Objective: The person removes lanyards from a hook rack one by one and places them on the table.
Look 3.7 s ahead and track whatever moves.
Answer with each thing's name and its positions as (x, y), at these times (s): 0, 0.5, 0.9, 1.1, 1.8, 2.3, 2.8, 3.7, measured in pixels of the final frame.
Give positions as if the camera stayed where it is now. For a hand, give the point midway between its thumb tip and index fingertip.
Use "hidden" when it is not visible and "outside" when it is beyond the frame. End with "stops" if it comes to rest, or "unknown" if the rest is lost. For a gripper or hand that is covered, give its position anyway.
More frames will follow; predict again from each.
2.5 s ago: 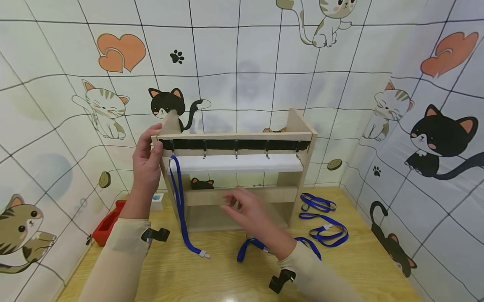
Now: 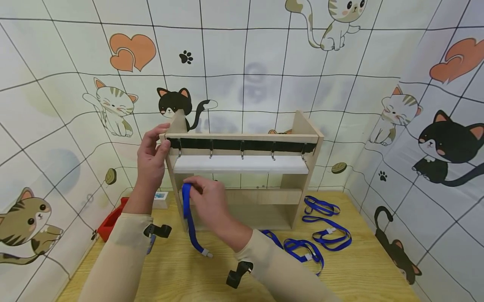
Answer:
blue lanyard with clear clip: (190, 220) (210, 214) (225, 209) (228, 208) (217, 226) (225, 242) (222, 258) (221, 262)
right hand: (187, 186) (210, 179) (228, 176) (232, 176) (223, 197) (231, 213) (224, 233) (218, 242)

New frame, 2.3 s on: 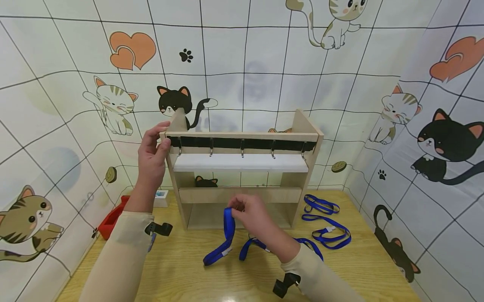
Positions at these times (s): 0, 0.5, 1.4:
blue lanyard with clear clip: (225, 240) (222, 256) (221, 260)
right hand: (231, 211) (224, 231) (218, 240)

